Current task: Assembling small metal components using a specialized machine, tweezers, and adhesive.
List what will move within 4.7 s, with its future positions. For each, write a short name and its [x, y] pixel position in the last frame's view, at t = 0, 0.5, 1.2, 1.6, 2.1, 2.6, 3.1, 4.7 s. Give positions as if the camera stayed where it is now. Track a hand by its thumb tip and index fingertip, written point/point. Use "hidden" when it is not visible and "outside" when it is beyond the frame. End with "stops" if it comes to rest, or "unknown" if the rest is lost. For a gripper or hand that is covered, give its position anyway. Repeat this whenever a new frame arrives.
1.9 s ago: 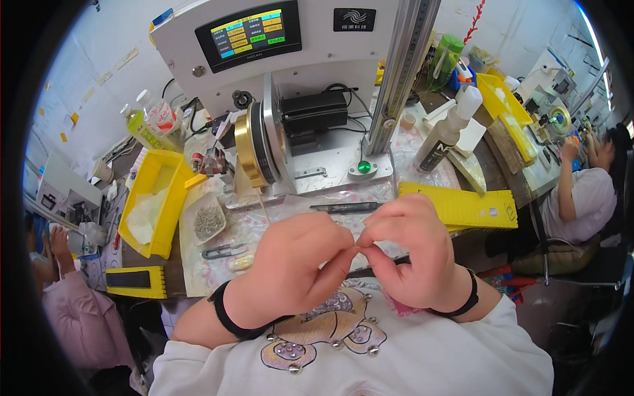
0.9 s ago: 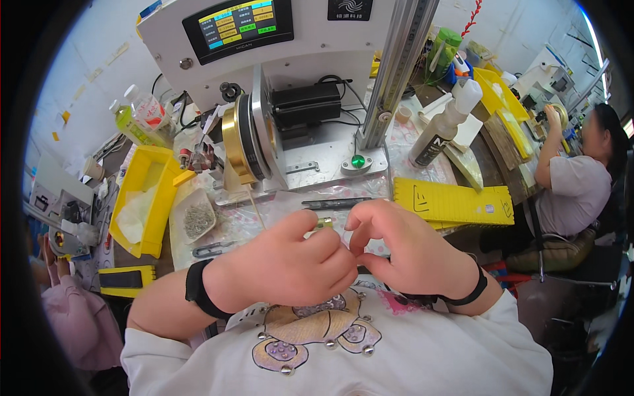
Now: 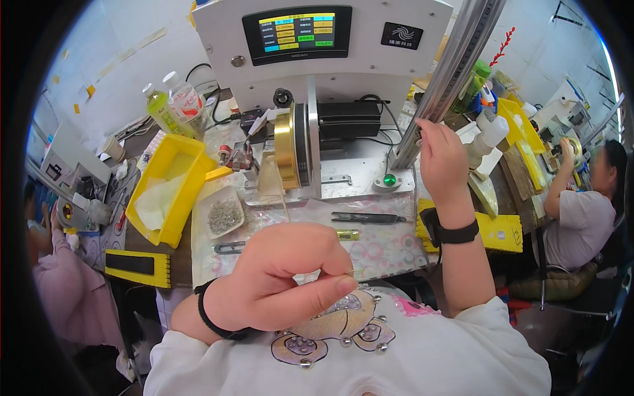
white glue bottle with blue nozzle: [494, 133] [494, 133] [495, 127] [571, 190] [495, 345] [487, 354] [496, 345] [495, 131]
small metal hook with clear line: [353, 272] [371, 275] [393, 279] [394, 266] [411, 275] [408, 280] hidden [423, 284]
left hand: [350, 287]/[340, 288] [354, 287]/[358, 285] [368, 290]/[368, 294] [374, 277]/[374, 280] [378, 289]/[380, 296] [378, 295]/[380, 302] unknown
right hand: [427, 139]/[421, 125] [452, 282]/[441, 267] [484, 123]/[485, 119] [588, 197]/[587, 168] [496, 375]/[548, 330] [490, 379]/[538, 341] [493, 376]/[539, 336] [440, 280]/[435, 271]

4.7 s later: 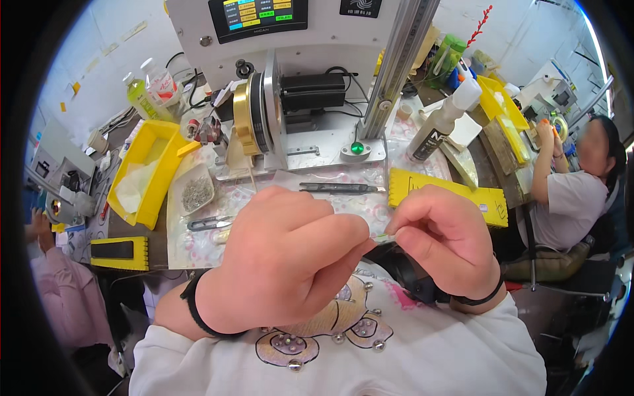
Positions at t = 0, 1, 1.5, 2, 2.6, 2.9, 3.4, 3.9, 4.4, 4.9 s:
yellow notched foam board: [451, 193] [451, 193] [451, 193] [451, 193] [453, 203] [454, 205] [451, 205] [452, 205] [443, 206] [443, 206]
small metal hook with clear line: [381, 239] [405, 230] hidden hidden hidden hidden hidden hidden hidden hidden
left hand: [341, 247]/[352, 241] [379, 238]/[388, 231] [380, 230]/[389, 227] [378, 219]/[388, 215] [397, 209]/[416, 176] [403, 221]/[420, 186] [404, 223]/[418, 193] stops
right hand: [401, 235]/[394, 224] [421, 234]/[421, 232] [426, 227]/[431, 213] [405, 230]/[414, 220] [498, 234]/[498, 236] [506, 230]/[506, 233] [504, 223]/[505, 225] [501, 227]/[502, 227] [497, 230]/[504, 221] [496, 234]/[500, 221]

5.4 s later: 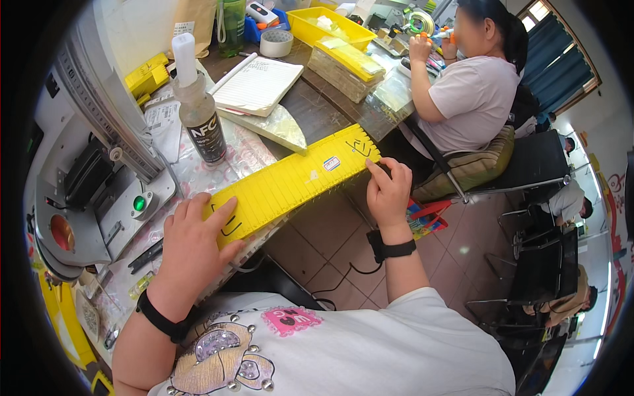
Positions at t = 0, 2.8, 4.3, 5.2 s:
yellow notched foam board: [294, 181] [294, 181] [293, 184] [257, 205]
right hand: [377, 178]/[370, 163] [349, 197]/[335, 186] [340, 203]/[327, 189] [107, 349]/[90, 320]

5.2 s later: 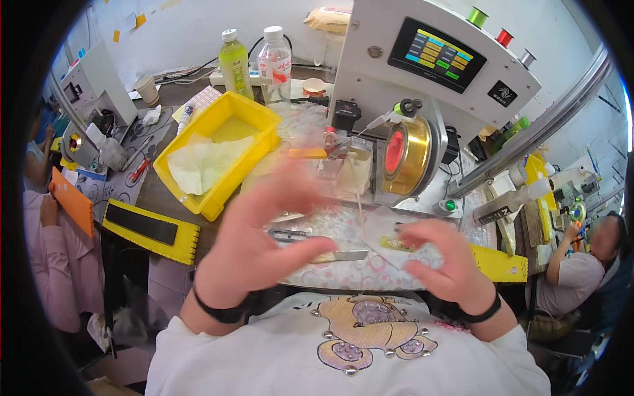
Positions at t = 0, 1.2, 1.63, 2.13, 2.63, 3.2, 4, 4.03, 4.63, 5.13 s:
left hand: [328, 252]/[321, 158] [276, 217]/[273, 211] [284, 241]/[282, 236] [287, 245]/[285, 238] [293, 247]/[291, 238] [298, 244]/[295, 236] [313, 233]/[310, 225] [314, 232]/[312, 225] [320, 219]/[319, 218] [345, 220]/[344, 208]
right hand: [408, 266]/[403, 231] [344, 210]/[340, 205] [347, 234]/[331, 221] [346, 224]/[342, 218] [341, 234]/[334, 225] [336, 227]/[333, 224] [343, 227]/[339, 221] [343, 227]/[340, 221] [360, 216]/[361, 200] [363, 215]/[366, 212]

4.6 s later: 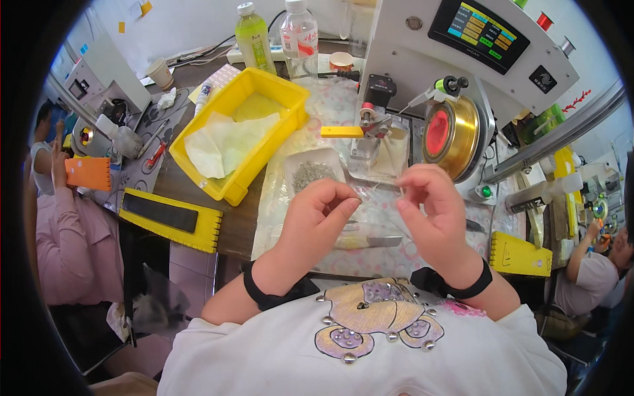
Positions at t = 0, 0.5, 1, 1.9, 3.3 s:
small metal hook with clear line: [363, 202] hidden hidden [392, 198] [386, 123]
left hand: [352, 205]/[351, 204] [381, 206]/[378, 193] [375, 220]/[372, 214] [369, 209]/[369, 195] [378, 116]/[380, 112]
right hand: [397, 203]/[399, 186] [399, 201]/[403, 199] [398, 207]/[401, 203] [415, 213]/[419, 208] [392, 123]/[388, 129]

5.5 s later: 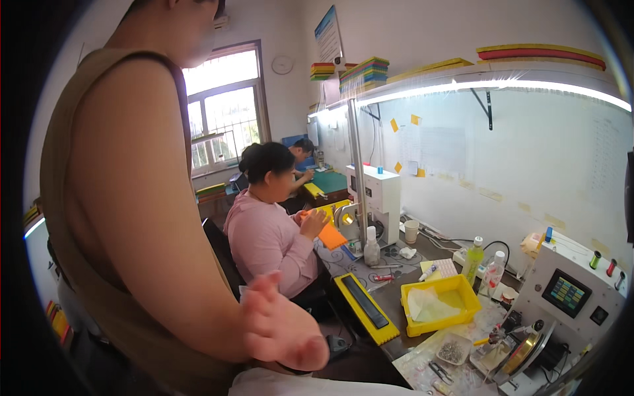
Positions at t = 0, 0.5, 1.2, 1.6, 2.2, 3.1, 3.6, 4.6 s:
stack of blue, orange and yellow foam boards: hidden hidden hidden hidden hidden [411, 11] [87, 147] [102, 187]
left hand: [326, 329]/[275, 286] [296, 334]/[208, 288] [388, 286]/[367, 232] [530, 278]/[532, 239] unknown

